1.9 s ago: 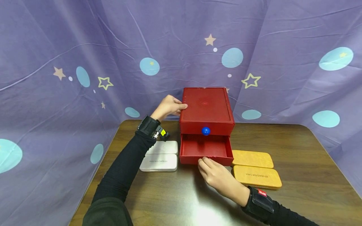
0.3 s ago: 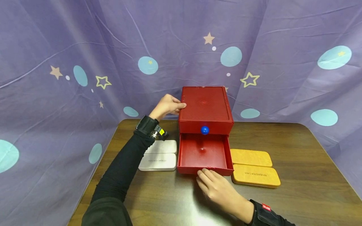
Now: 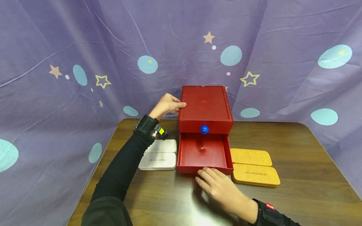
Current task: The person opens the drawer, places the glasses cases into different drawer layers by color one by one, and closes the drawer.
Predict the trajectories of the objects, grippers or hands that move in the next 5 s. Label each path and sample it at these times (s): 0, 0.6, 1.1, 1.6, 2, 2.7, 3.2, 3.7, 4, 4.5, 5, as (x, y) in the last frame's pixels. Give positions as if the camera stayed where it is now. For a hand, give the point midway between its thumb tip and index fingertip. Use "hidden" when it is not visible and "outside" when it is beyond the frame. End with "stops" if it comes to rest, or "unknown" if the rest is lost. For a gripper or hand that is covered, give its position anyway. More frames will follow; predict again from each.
right hand: (202, 182) (229, 159) (248, 164) (253, 176) (255, 179) (255, 178) (255, 180) (257, 183) stops

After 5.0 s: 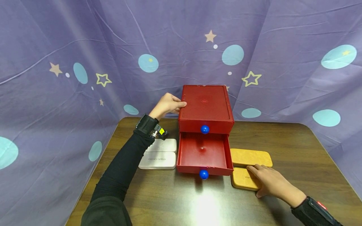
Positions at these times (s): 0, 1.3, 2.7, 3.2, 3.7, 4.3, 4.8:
yellow glasses case: (256, 179) (257, 172) (230, 138) (213, 139) (203, 146) (201, 152) (201, 152)
right hand: (257, 185) (263, 176) (230, 140) (213, 141) (202, 150) (200, 154) (200, 154)

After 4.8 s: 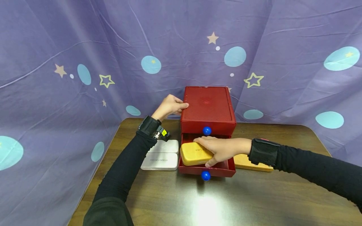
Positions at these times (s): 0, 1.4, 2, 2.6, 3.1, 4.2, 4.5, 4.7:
yellow glasses case: (204, 153) (205, 146) (204, 144) (205, 143) (205, 140) stops
right hand: (202, 155) (204, 151) (205, 145) (208, 145) (208, 145) (210, 142) (212, 146) (214, 146)

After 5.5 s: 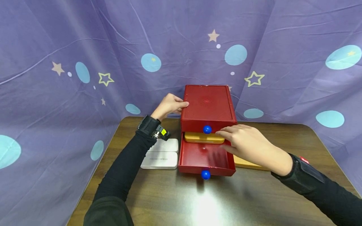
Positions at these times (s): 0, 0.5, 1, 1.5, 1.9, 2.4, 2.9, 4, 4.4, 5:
right hand: (224, 142) (238, 139) (250, 145) (249, 158) (249, 163) (250, 164) (251, 163) (251, 164) (252, 163) (254, 158)

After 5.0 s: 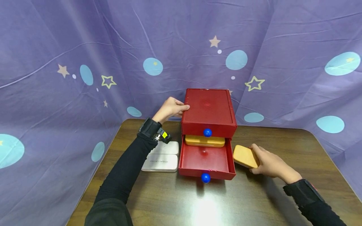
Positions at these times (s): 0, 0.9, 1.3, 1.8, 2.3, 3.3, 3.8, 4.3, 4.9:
yellow glasses case: (253, 159) (261, 142) (257, 137) (243, 132) (228, 135) (214, 146) (210, 152) (209, 154) (208, 156)
right hand: (254, 161) (262, 145) (259, 140) (245, 137) (230, 139) (213, 149) (209, 154) (206, 155) (205, 158)

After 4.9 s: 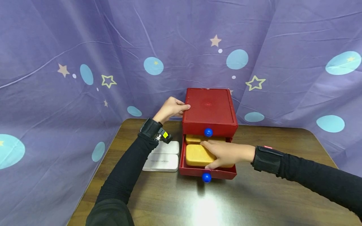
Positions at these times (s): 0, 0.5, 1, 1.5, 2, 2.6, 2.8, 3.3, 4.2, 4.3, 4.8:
right hand: (206, 157) (206, 160) (205, 160) (205, 161) (206, 161) (206, 162) (206, 161) (205, 157) (202, 169) (201, 171) (199, 179)

